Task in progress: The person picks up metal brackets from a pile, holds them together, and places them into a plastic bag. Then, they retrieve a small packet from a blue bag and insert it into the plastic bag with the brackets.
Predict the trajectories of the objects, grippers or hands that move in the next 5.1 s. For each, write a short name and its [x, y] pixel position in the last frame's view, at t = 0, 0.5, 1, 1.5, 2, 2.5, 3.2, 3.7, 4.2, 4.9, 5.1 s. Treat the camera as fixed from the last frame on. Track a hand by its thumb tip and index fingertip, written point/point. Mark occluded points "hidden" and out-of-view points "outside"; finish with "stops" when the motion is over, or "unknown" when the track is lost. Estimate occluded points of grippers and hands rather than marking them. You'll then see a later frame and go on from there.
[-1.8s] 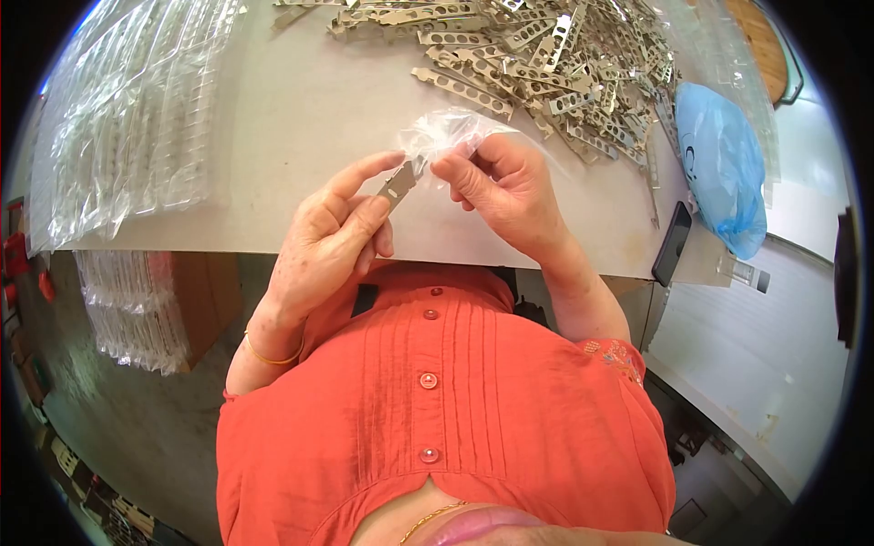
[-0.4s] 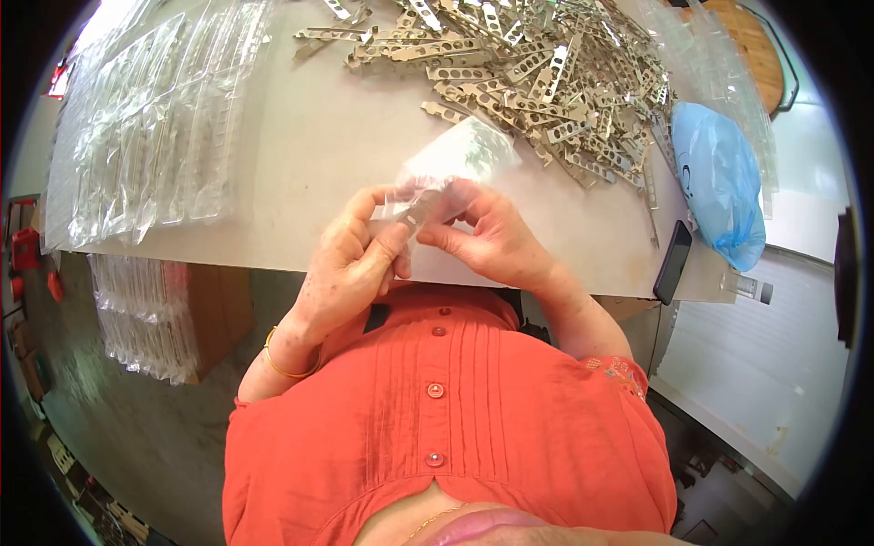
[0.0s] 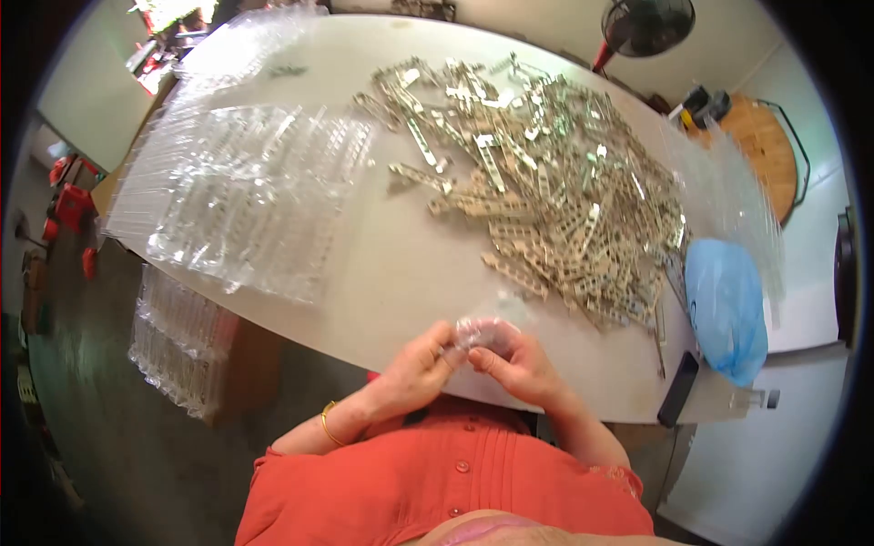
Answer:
stacked pair of perforated metal brackets: [457, 351] [474, 350] [482, 353] [482, 337] [475, 345] [479, 337] [480, 340] [481, 334] [482, 342] [480, 328] [488, 326]
clear plastic bag: [489, 325] [522, 311] [503, 325] [495, 324] [482, 336] [478, 339] [479, 341] [476, 344] [479, 342] [476, 326] [474, 325]
left hand: [462, 349]/[462, 349] [464, 370]/[477, 342] [468, 377]/[481, 328] [465, 366]/[468, 355] [462, 360]/[475, 338] [457, 365]/[462, 361] [461, 363]/[466, 348] [455, 362]/[461, 346] [439, 339]/[446, 339] [422, 341]/[423, 345] [406, 330]/[408, 333]
right hand: [472, 360]/[467, 332] [492, 349]/[490, 337] [480, 376]/[477, 356] [483, 362]/[477, 337] [464, 375]/[455, 341] [481, 354]/[472, 326] [496, 335]/[492, 305] [484, 342]/[478, 323] [500, 341]/[497, 330] [506, 326]/[506, 319] [511, 325]/[512, 318]

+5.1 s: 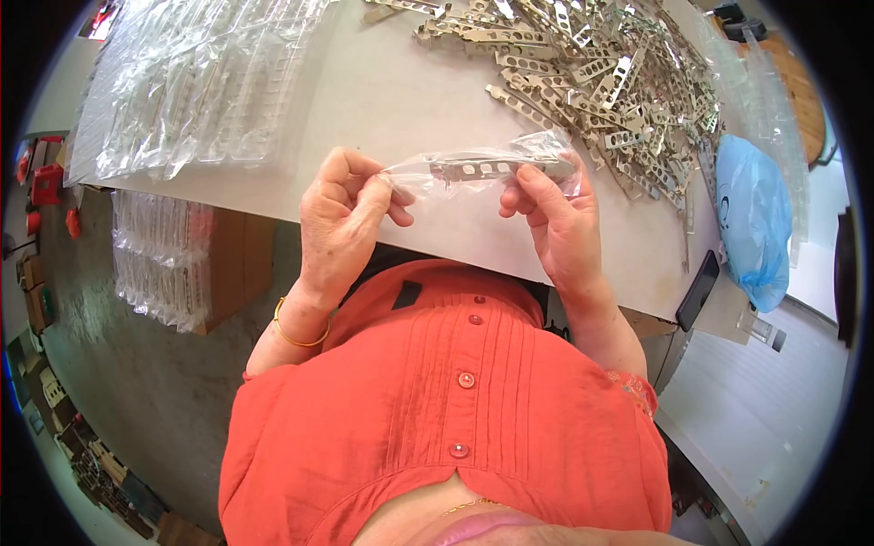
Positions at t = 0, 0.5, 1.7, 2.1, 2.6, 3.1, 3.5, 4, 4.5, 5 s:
stacked pair of perforated metal brackets: [500, 169] [478, 206] outside outside hidden hidden hidden hidden hidden hidden
clear plastic bag: [481, 167] [469, 207] outside outside hidden hidden hidden hidden hidden hidden
perforated metal bracket: [407, 5] [407, 5] [407, 5] [407, 5] [407, 5] [407, 5] outside [526, 118] [526, 153] [511, 158]
left hand: [387, 177]/[390, 181] [432, 207]/[430, 178] outside [239, 4]/[236, 5] outside [417, 4]/outside outside [517, 81]/[526, 90] [499, 129]/[505, 136] [463, 143]/[477, 126]
right hand: [531, 171]/[532, 162] [501, 217]/[503, 200] [547, 235]/[541, 230] [548, 227]/[541, 223] [549, 230]/[542, 224] [551, 232]/[543, 225] [550, 232]/[544, 226] [562, 228]/[568, 182] [565, 203]/[570, 170] [564, 186]/[563, 160]

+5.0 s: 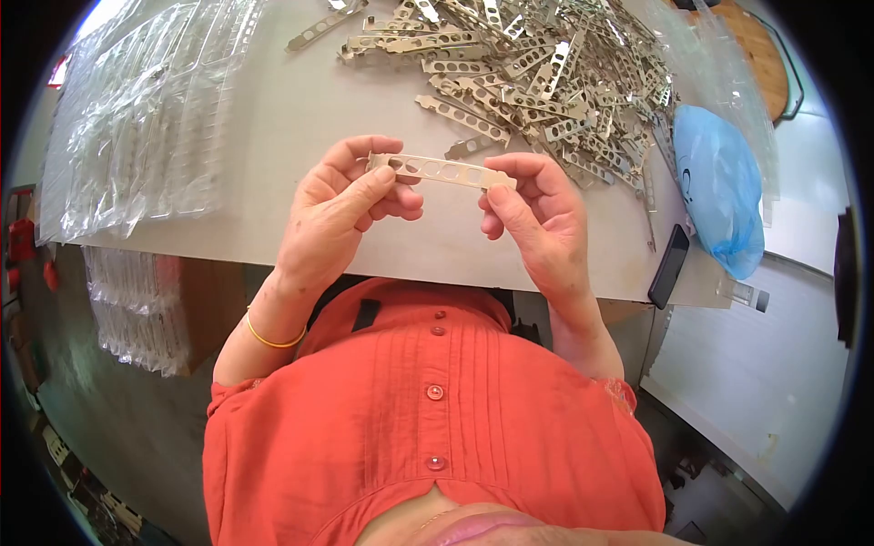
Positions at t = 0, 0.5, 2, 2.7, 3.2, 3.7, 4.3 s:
perforated metal bracket: [442, 171] [432, 170] [474, 186] [514, 202] [525, 209] [521, 211] [495, 206]
perforated metal bracket: hidden hidden hidden hidden [453, 35] [463, 92] [468, 207]
left hand: [385, 167]/[401, 145] [372, 174]/[383, 154] [417, 233]/[420, 220] [427, 85]/[424, 83] [438, 54]/[431, 51] [405, 91]/[404, 93] [437, 225]/[445, 241]
right hand: [496, 194]/[494, 166] [476, 190]/[476, 157] [500, 181]/[483, 167] [534, 192]/[516, 192] [551, 203]/[534, 200] [534, 201]/[524, 202] [491, 195]/[478, 191]

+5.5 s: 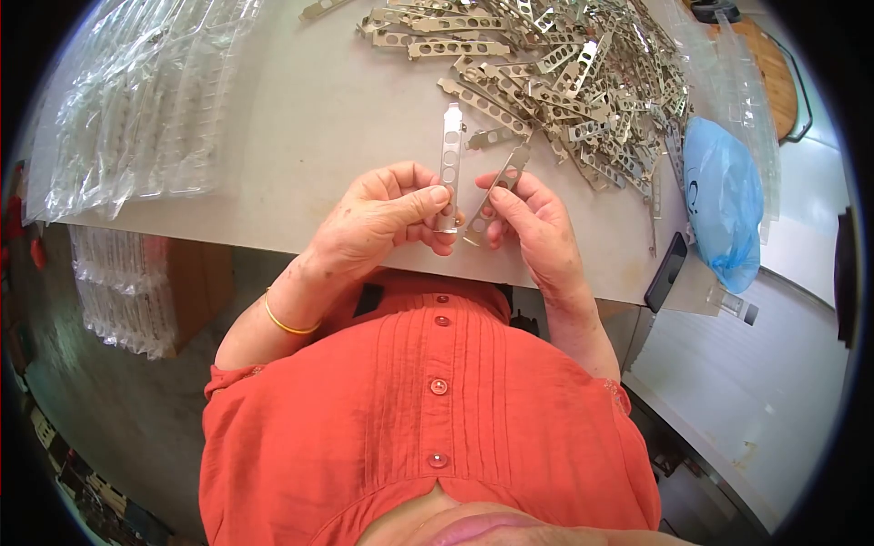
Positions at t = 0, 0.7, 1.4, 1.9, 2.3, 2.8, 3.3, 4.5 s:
perforated metal bracket: [451, 169] [444, 173] [446, 189] [458, 182] [462, 181] [466, 187] [465, 189] [473, 200]
left hand: [446, 187]/[451, 195] [440, 186]/[440, 196] [459, 218]/[445, 213] [451, 199]/[447, 209] [454, 197]/[456, 205] [452, 205]/[455, 208] [453, 207]/[456, 210] [468, 218]/[465, 224]
right hand: [498, 189]/[483, 184] [495, 192]/[479, 180] [493, 191]/[479, 184] [503, 185]/[496, 180] [500, 185]/[495, 181] [491, 184]/[485, 178] [488, 189]/[483, 182] [487, 202]/[491, 211]

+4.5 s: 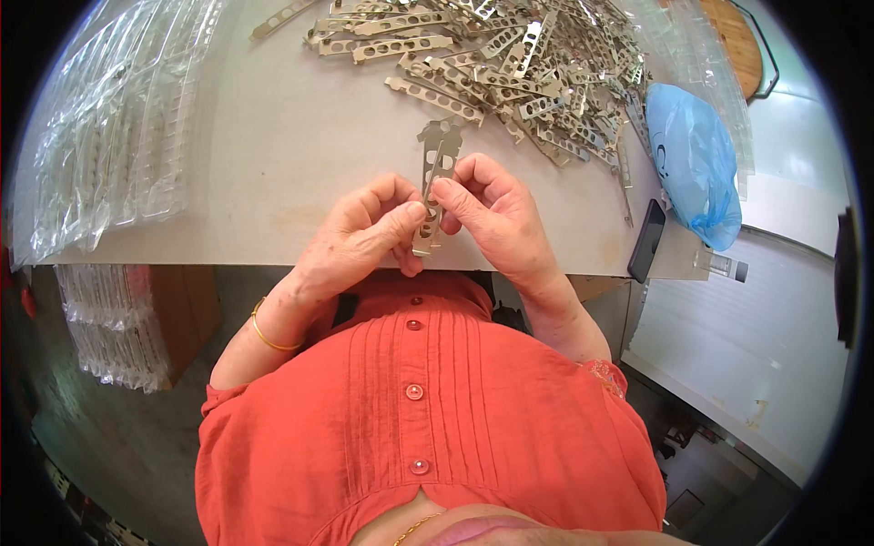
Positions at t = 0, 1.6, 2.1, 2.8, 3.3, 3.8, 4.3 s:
perforated metal bracket: [440, 187] [434, 196] [435, 201] [435, 201] [458, 187] [454, 186] [432, 199]
perforated metal bracket: [427, 187] [412, 195] [413, 197] [414, 199] [410, 195] [405, 195] [417, 198]
left hand: [424, 205]/[423, 213] [405, 185]/[410, 202] unknown
right hand: [441, 187]/[448, 196] [435, 184]/[438, 191] [437, 189]/[438, 197] [437, 190]/[438, 198] [460, 173]/[459, 183] [466, 172]/[459, 181] [443, 187]/[440, 200]

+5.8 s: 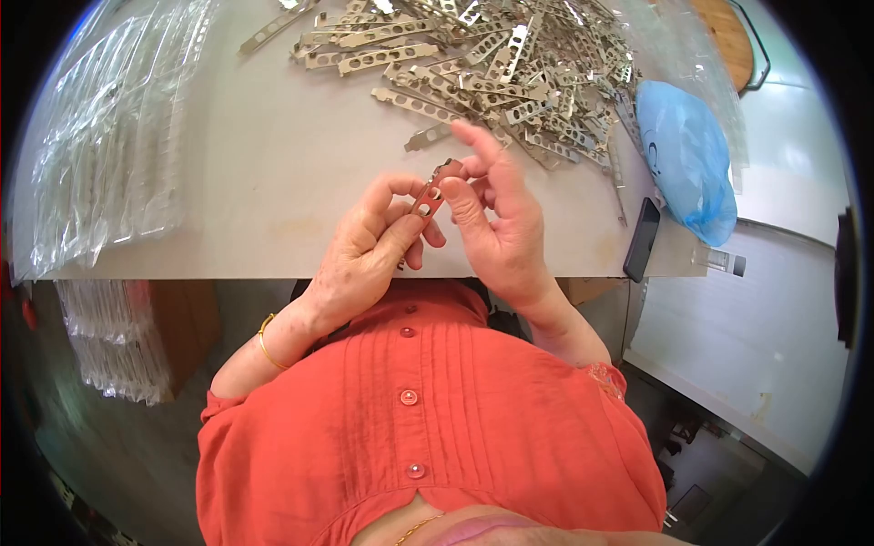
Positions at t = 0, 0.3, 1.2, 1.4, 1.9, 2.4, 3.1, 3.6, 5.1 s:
perforated metal bracket: [425, 209] [424, 213] [437, 222] [443, 222] [442, 223] [438, 223] [442, 223] [424, 205] [394, 191]
perforated metal bracket: [423, 209] [424, 213] [437, 222] [443, 222] [442, 223] [438, 223] [442, 223] [424, 205] [394, 191]
clear plastic bag: hidden hidden [713, 202] [702, 197] [703, 191] [700, 193] [448, 170] [444, 193] [493, 154]
left hand: [423, 217]/[434, 196] [422, 218]/[435, 200] [446, 223]/[446, 238] [449, 224]/[448, 239] [449, 226]/[448, 242] [444, 225]/[446, 243] [441, 226]/[455, 228] [423, 211]/[437, 220] [394, 203]/[408, 213]
right hand: [451, 185]/[458, 142] [457, 184]/[455, 160] [730, 213]/[725, 208] [726, 206]/[720, 201] [712, 199]/[712, 192] [708, 199]/[707, 206] [482, 242]/[495, 237] [460, 227]/[458, 215] [458, 161]/[444, 157]

